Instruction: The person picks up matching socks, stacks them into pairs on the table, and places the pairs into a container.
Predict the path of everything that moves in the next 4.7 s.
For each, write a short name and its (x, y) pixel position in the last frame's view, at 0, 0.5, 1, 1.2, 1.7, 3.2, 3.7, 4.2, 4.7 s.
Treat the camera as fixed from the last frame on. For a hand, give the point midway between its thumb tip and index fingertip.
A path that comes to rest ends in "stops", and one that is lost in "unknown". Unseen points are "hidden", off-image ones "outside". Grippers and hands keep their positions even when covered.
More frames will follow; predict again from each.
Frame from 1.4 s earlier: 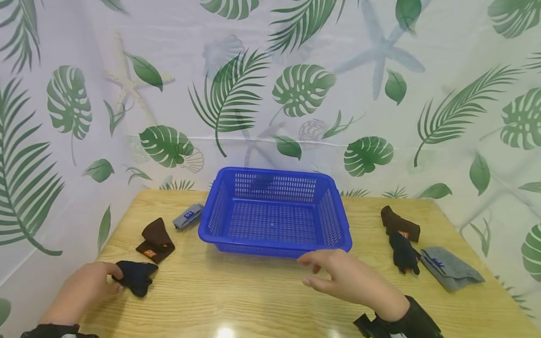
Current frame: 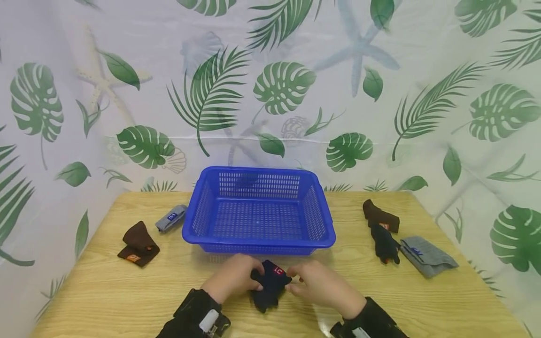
navy sock with red marks: (270, 284) (271, 289) (268, 286) (275, 283) (276, 274) (260, 289) stops
left hand: (271, 273) (276, 275) (275, 267) (279, 272) (277, 280) (228, 271) (230, 265) (268, 302) (265, 295)
right hand: (293, 274) (293, 272) (287, 265) (287, 259) (297, 247) (312, 271) (309, 273) (274, 308) (278, 294)

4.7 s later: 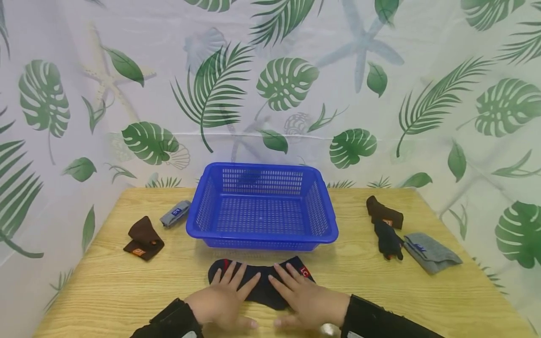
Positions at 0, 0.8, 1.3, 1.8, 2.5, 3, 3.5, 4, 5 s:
navy sock with red marks: (261, 281) (266, 297) stops
navy sock with red marks: (388, 239) (388, 239) (383, 238) (384, 239) (338, 264) (290, 272) (277, 270) (275, 267) (268, 264)
left hand: (268, 290) (252, 278) (245, 280) (250, 284) (264, 282) (303, 262) (271, 248) (271, 241) (252, 230)
right hand: (280, 289) (304, 272) (382, 237) (387, 244) (349, 250) (302, 255) (303, 251) (301, 238) (303, 249)

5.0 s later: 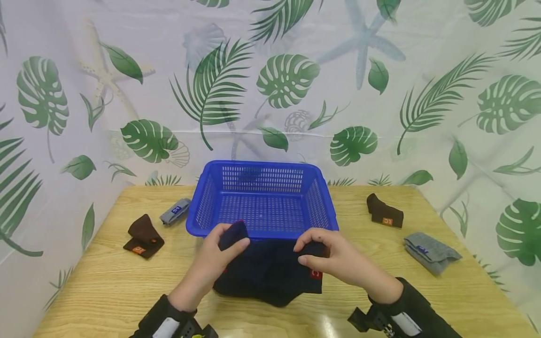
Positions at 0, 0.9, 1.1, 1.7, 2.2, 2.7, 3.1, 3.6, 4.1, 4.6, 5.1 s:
navy sock with red marks: (269, 263) (266, 274) (265, 277) (263, 279) (261, 280) (263, 275) (263, 276) stops
left hand: (253, 229) (233, 258) (233, 261) (230, 264) (240, 261) (274, 307) (272, 299) (252, 264) (249, 265) (245, 263) (243, 261)
right hand: (304, 248) (306, 258) (305, 260) (305, 257) (298, 261) (282, 305) (285, 302) (289, 266) (292, 269) (296, 271) (298, 266)

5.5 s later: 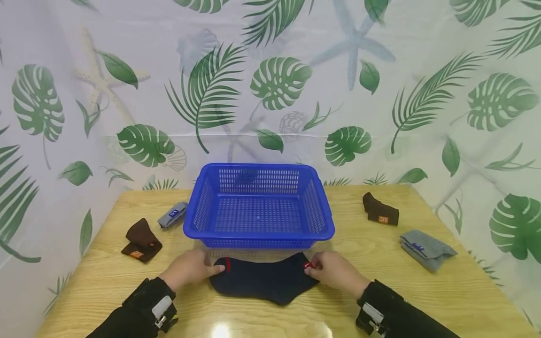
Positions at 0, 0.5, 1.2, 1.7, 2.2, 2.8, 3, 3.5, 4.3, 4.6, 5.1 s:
navy sock with red marks: hidden hidden (266, 290) (264, 286) (262, 266) (258, 205) (256, 192) (252, 195) (258, 201) (261, 216) (262, 221)
navy sock with red marks: (264, 280) (265, 280) (267, 280) (265, 276) (263, 255) (258, 198) (256, 185) (252, 190) (258, 197) (260, 211) (262, 217)
left hand: (228, 264) (228, 263) (226, 262) (215, 255) (207, 235) (210, 184) (214, 173) (228, 176) (237, 176) (238, 183) (238, 195)
right hand: (315, 263) (314, 264) (316, 260) (320, 255) (319, 234) (309, 184) (304, 172) (289, 176) (290, 184) (293, 192) (297, 202)

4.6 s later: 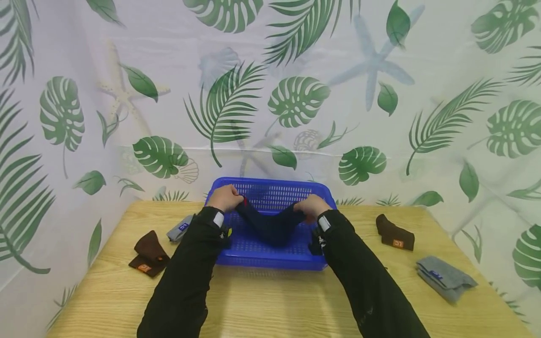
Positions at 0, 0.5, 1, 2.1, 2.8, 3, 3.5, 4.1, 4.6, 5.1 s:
brown sock with orange marks: (150, 253) (150, 253) (150, 253) (148, 260) (162, 261) (168, 269) (194, 286) (260, 308) (265, 302) (268, 319)
left hand: (249, 197) (248, 209) (259, 219) (176, 225) (169, 241) (178, 245) (213, 250) (267, 270) (264, 271) (256, 281)
right hand: (304, 208) (308, 219) (300, 221) (322, 265) (329, 294) (328, 299) (312, 300) (277, 285) (298, 288) (312, 294)

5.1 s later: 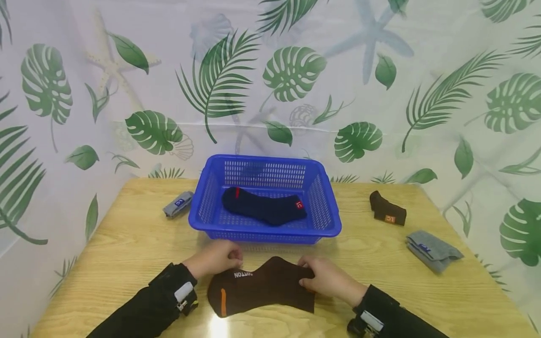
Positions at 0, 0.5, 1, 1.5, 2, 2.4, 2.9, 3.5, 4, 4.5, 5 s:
brown sock with orange marks: (263, 285) (266, 285) (267, 286) (266, 284) (268, 284) (274, 271) (273, 275) (270, 279) stops
left hand: (252, 255) (258, 286) (254, 292) (236, 283) (231, 295) (236, 267) (240, 249) (238, 252) (271, 289) (265, 282) (247, 275)
right hand: (306, 267) (292, 287) (299, 294) (313, 288) (317, 291) (322, 260) (317, 243) (310, 250) (286, 287) (289, 285) (305, 276)

